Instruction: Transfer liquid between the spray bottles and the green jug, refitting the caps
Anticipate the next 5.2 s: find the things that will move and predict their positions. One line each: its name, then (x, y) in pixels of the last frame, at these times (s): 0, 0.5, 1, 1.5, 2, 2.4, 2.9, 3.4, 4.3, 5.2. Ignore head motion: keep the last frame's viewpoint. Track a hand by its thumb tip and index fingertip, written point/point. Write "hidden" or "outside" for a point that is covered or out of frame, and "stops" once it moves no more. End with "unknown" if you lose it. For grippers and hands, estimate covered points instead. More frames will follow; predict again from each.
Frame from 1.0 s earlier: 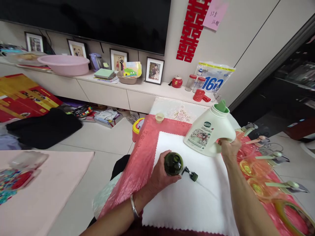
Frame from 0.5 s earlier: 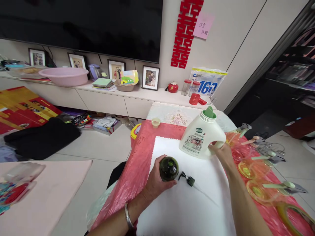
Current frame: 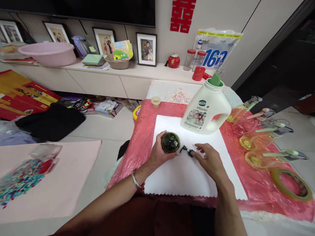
dark green bottle: (170, 143) (169, 142) (172, 145) (175, 147) (174, 147) (174, 148) (172, 147) (174, 149) (173, 150) (174, 148)
black pump cap with tube: (190, 153) (201, 149) (218, 150) (219, 133) (181, 136) (180, 140) (178, 139) (177, 140) (175, 140) (178, 139)
left hand: (178, 155)/(166, 132) (176, 154)/(164, 133) (179, 158)/(169, 134) (181, 163)/(172, 136) (181, 163)/(173, 135) (181, 161)/(173, 136) (180, 159)/(171, 136) (173, 150)/(174, 138) (176, 145)/(176, 140) (179, 148)/(172, 137)
right hand: (193, 152)/(194, 146) (196, 151)/(198, 146) (219, 153)/(220, 146) (216, 137)/(224, 125) (179, 140)/(178, 135) (178, 144)/(176, 137) (176, 143)/(176, 137) (176, 144)/(177, 139) (183, 146)/(178, 136) (175, 146)/(178, 139)

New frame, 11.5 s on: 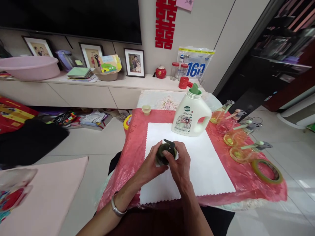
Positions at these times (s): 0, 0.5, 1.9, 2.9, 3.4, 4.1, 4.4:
dark green bottle: (165, 154) (165, 155) (239, 166) stops
black pump cap with tube: (170, 146) (171, 146) (259, 161) (261, 159) stops
left hand: (166, 165)/(162, 142) (168, 165)/(163, 146) (166, 167)/(169, 158) (164, 167)/(170, 163) (163, 166)/(170, 162) (160, 156)/(161, 150) (164, 150)/(159, 139)
right hand: (167, 150)/(168, 147) (167, 153)/(169, 147) (249, 162)/(255, 159) (189, 162)/(188, 158) (190, 161)/(188, 158) (177, 146)/(176, 139) (187, 151)/(187, 142)

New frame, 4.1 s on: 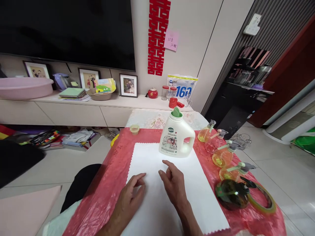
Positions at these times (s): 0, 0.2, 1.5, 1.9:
left hand: (143, 183)/(145, 175) (148, 176)/(144, 161) (150, 184)/(157, 164) (149, 185)/(158, 164)
right hand: (162, 170)/(161, 162) (173, 175)/(175, 164) (179, 183)/(180, 165) (179, 184)/(180, 164)

